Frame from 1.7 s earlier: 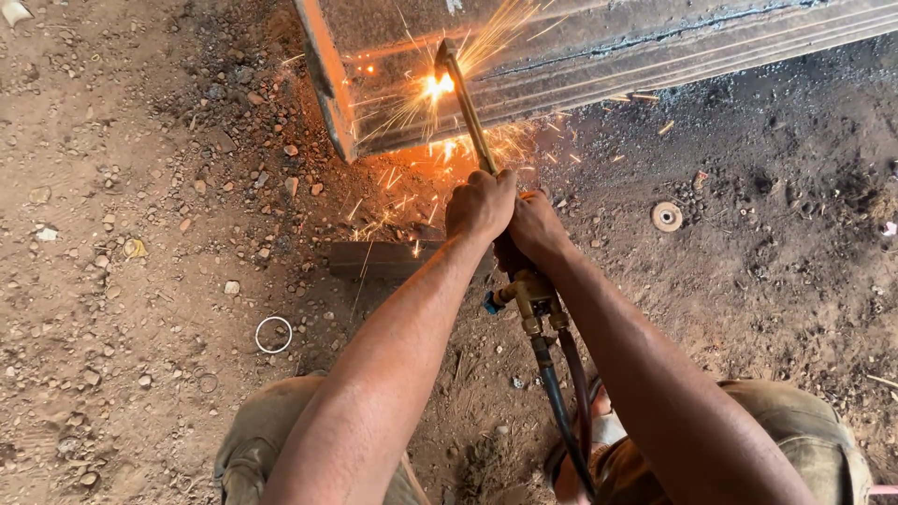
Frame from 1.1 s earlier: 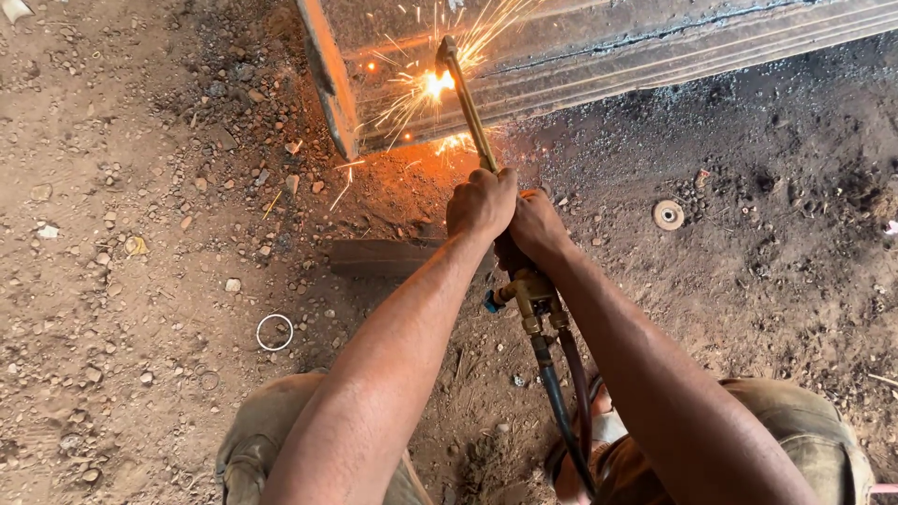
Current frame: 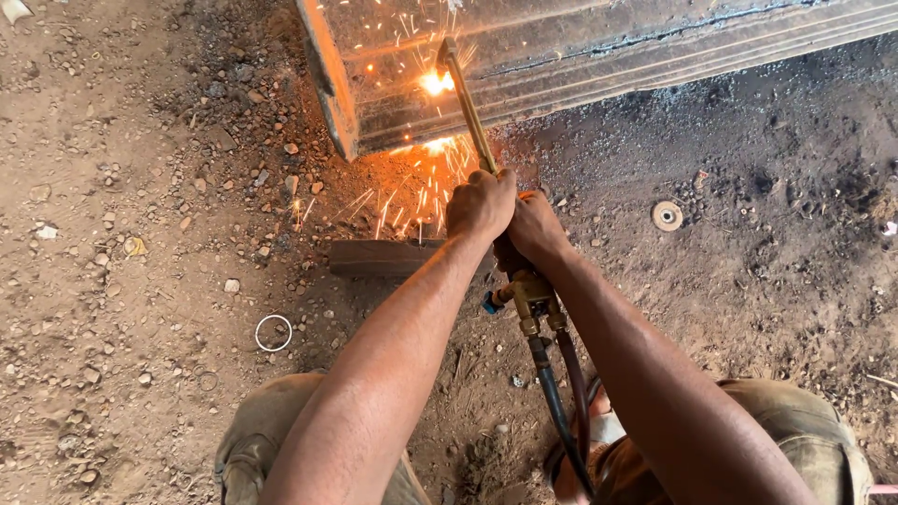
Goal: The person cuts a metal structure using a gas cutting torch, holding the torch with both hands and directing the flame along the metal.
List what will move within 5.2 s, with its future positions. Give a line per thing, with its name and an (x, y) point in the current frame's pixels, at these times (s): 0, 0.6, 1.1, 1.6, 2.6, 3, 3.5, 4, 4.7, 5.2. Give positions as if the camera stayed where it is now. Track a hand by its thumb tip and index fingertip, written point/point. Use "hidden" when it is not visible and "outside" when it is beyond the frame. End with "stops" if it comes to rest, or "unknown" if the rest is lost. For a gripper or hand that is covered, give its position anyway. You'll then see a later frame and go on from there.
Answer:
brass gas cutting torch with hoses: (488, 164) (488, 165) (489, 164) (490, 165) (345, 197) (400, 180) (493, 135) (486, 187) stops
left hand: (503, 173)/(488, 197) (506, 179)/(489, 195) (505, 181)/(494, 196) (506, 180)/(492, 192) (350, 207)/(351, 238) (375, 210)/(356, 208) (453, 198)/(424, 191) (490, 194)/(475, 225) (505, 199)/(492, 217) (510, 181)/(491, 220)
right hand: (499, 211)/(503, 222) (500, 210)/(502, 226) (497, 213)/(503, 219) (499, 209)/(501, 225) (348, 252)/(351, 238) (395, 229)/(399, 214) (473, 187)/(480, 170) (480, 216)/(471, 218) (492, 217)/(486, 233) (506, 199)/(483, 227)

